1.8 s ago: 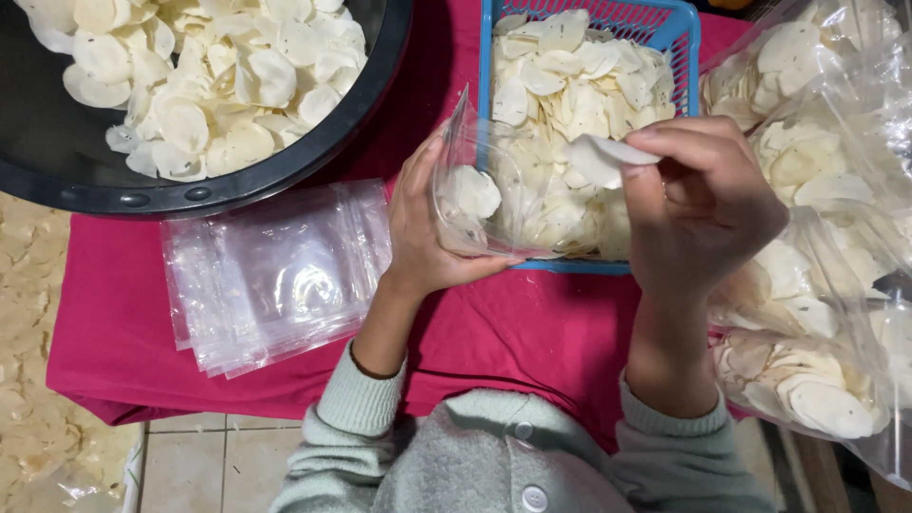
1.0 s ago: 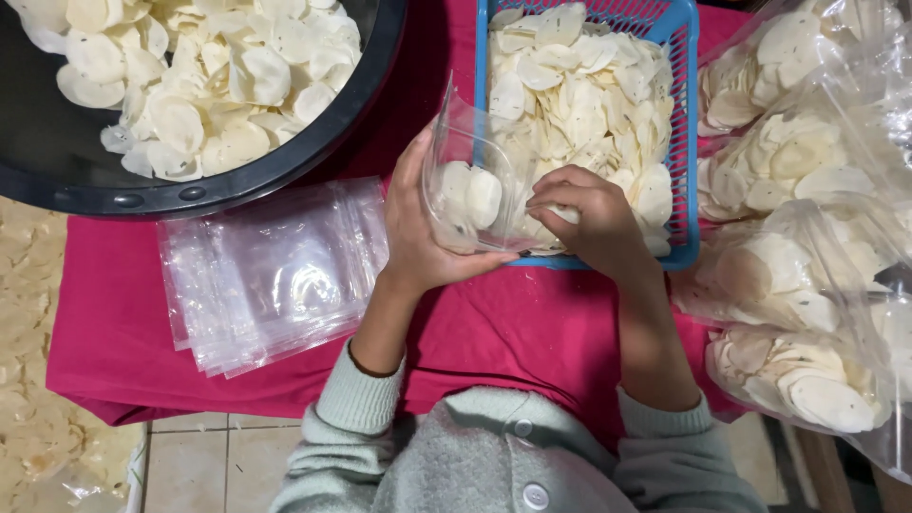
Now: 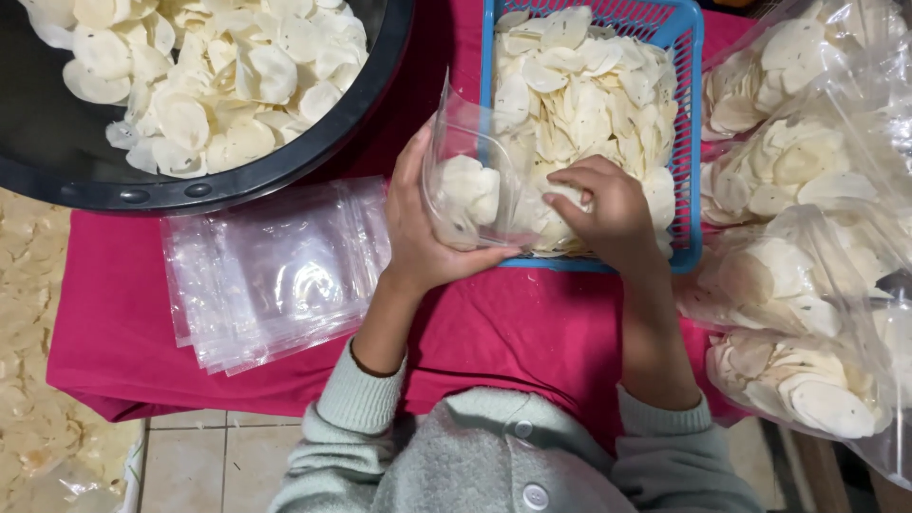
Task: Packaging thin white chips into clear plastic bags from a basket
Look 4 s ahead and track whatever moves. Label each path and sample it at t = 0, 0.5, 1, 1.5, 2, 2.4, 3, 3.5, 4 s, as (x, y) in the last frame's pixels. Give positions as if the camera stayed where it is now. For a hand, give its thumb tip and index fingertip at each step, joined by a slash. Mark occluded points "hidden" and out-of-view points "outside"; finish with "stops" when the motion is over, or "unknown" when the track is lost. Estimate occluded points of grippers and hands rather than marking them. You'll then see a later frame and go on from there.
thin white chip: (569, 197) (617, 137) (478, 184) (474, 185) hidden hidden hidden hidden hidden
thin white chip: hidden hidden hidden (579, 175) (487, 182) (474, 185) hidden hidden hidden
thin white chip: hidden hidden hidden hidden hidden hidden (579, 208) (577, 186) (478, 184)
right hand: (552, 200)/(553, 183) (625, 152)/(639, 149) (585, 171)/(587, 160) (587, 185)/(584, 168) (562, 194)/(530, 173) (590, 197)/(578, 175) (577, 222)/(571, 208) (607, 181)/(609, 170) (534, 197)/(522, 184)

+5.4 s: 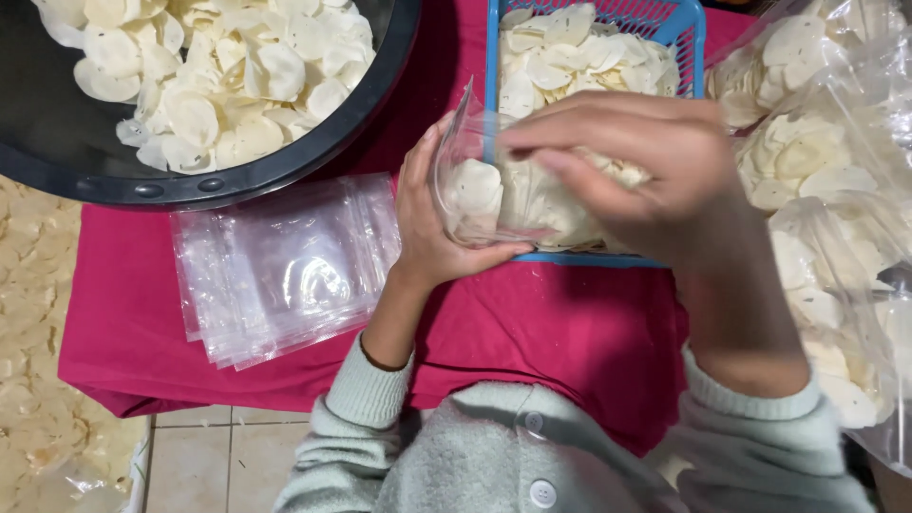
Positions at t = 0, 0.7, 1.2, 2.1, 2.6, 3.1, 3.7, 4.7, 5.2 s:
clear plastic zip bag: (487, 181) (493, 184) (496, 186) (497, 188) (494, 189) (493, 191) (493, 213) (497, 188) (498, 188)
thin white chip: hidden hidden hidden (502, 167) (473, 180) hidden hidden hidden hidden
thin white chip: hidden hidden hidden hidden (565, 185) (584, 163) (490, 206) hidden hidden
left hand: (534, 247)/(434, 132) (535, 249)/(445, 137) (536, 251)/(447, 139) (533, 251)/(443, 142) (535, 252)/(446, 143) (533, 254)/(443, 143) (538, 261)/(444, 158) (531, 246)/(449, 140) (528, 246)/(447, 140)
right hand: (542, 159)/(521, 154) (577, 167)/(576, 169) (588, 144)/(590, 133) (562, 145)/(566, 91) (557, 192)/(559, 179) (602, 171)/(618, 157) (591, 167)/(586, 164) (609, 182)/(600, 169) (547, 231)/(539, 198)

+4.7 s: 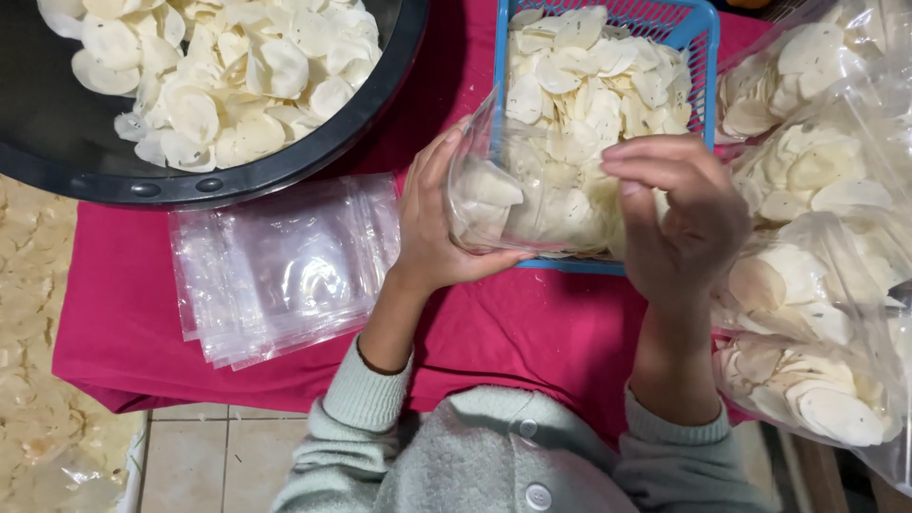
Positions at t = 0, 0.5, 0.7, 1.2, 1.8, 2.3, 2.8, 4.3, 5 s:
thin white chip: hidden hidden hidden (579, 163) (492, 187) hidden hidden hidden hidden
thin white chip: hidden hidden hidden hidden hidden (614, 153) (494, 188) hidden hidden
right hand: (616, 185)/(607, 171) (551, 232)/(544, 199) (543, 244)/(570, 220) (630, 165)/(647, 122) (558, 211)/(537, 185) (640, 158)/(654, 150) (620, 167)/(622, 153) (610, 147)/(612, 127) (639, 158)/(673, 114)

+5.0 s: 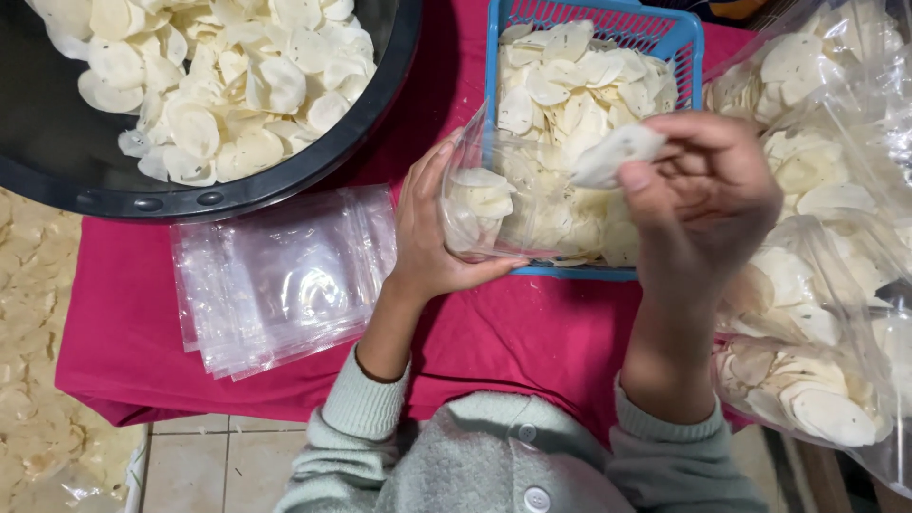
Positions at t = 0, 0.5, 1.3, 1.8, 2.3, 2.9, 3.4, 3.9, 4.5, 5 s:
clear plastic zip bag: (496, 197) (496, 197) (495, 198) (494, 200) (476, 205) (462, 239) (533, 301) (514, 283) (514, 296) (483, 284)
thin white chip: (616, 155) (489, 193) hidden hidden hidden hidden hidden hidden hidden hidden
thin white chip: hidden hidden (584, 150) (552, 173) (469, 205) (468, 243) (541, 308) (534, 285) hidden hidden
left hand: (527, 255)/(449, 148) (529, 258)/(451, 147) (530, 260)/(449, 147) (529, 255)/(450, 149) (530, 271)/(447, 152) (499, 278)/(396, 175) (520, 348)/(510, 268) (514, 354)/(489, 254) (497, 356)/(486, 279) (546, 374)/(416, 214)
right hand: (621, 162)/(651, 120) (599, 148)/(604, 126) (604, 159)/(602, 144) (594, 158)/(608, 154) (512, 223)/(532, 232) (442, 295)/(469, 198) (523, 372)/(539, 251) (498, 346)/(523, 267) (479, 360)/(500, 289) (523, 368)/(522, 233)

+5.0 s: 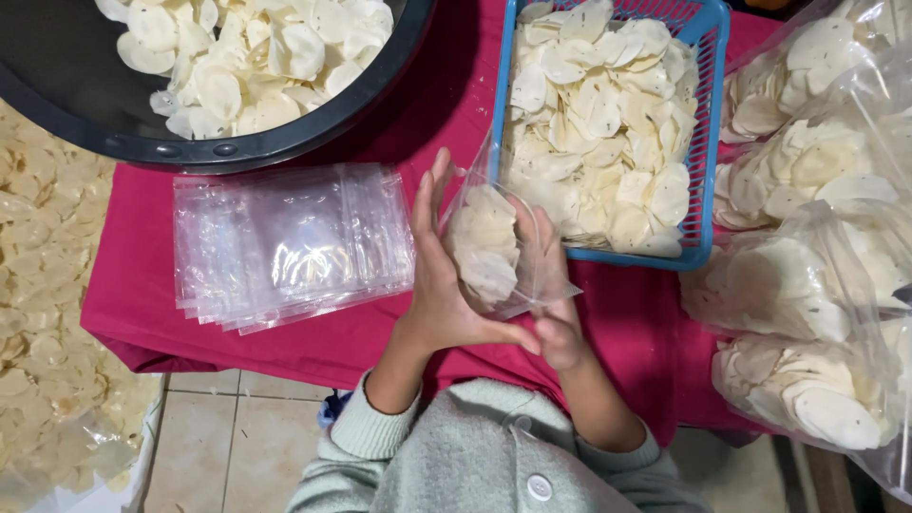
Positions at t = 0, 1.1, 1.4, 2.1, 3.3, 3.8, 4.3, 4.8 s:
clear plastic zip bag: (494, 245) (519, 277) (517, 278) (497, 272) (509, 269) (494, 254) (502, 250) (514, 251)
thin white chip: hidden hidden hidden hidden hidden hidden (549, 185) (549, 227)
left hand: (552, 340)/(432, 169) (581, 315)/(503, 230) (578, 312)/(491, 233) (550, 291)/(446, 225) (571, 292)/(478, 219) (559, 288)/(440, 216) (559, 277)/(452, 214) (570, 278)/(467, 211)
right hand: (530, 330)/(538, 200) (565, 298)/(532, 268) (511, 296)/(483, 252) (567, 174)/(556, 153) (529, 248)/(528, 259) (636, 98)/(630, 85) (558, 194)/(553, 178) (579, 243)/(577, 233)

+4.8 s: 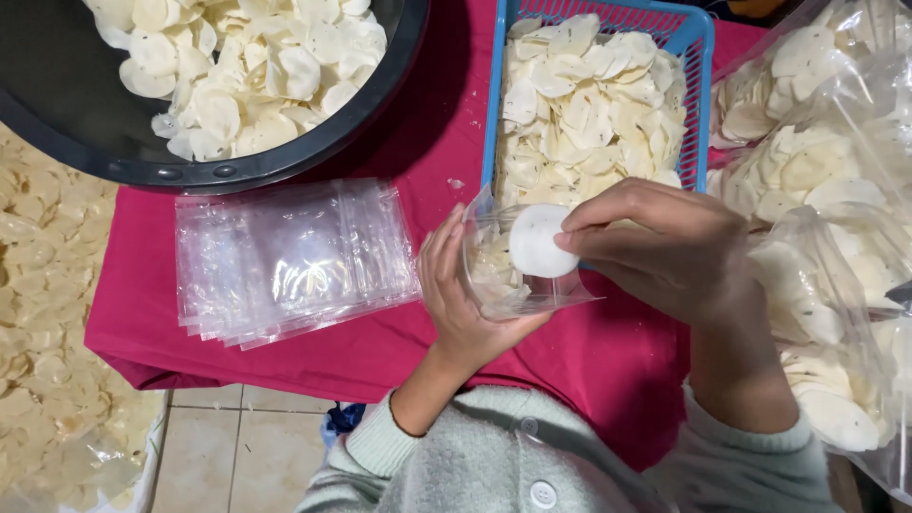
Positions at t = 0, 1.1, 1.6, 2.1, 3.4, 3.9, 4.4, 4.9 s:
clear plastic zip bag: (510, 262) (502, 271) (511, 264) (512, 268) (497, 279) (504, 274) (513, 267) (509, 267)
thin white chip: hidden hidden hidden hidden hidden (529, 183) (516, 229) hidden
left hand: (566, 287)/(462, 225) (556, 296)/(448, 236) (558, 292)/(455, 231) (559, 290)/(458, 231) (513, 338)/(441, 247) (519, 332)/(449, 240) (535, 317)/(468, 231) (540, 315)/(476, 229)
right hand: (571, 255)/(569, 245) (584, 174)/(583, 164) (547, 219)/(539, 195) (582, 189)/(581, 184) (574, 170)/(570, 159) (550, 185)/(549, 180) (543, 239)/(555, 242) (560, 274)/(576, 284)

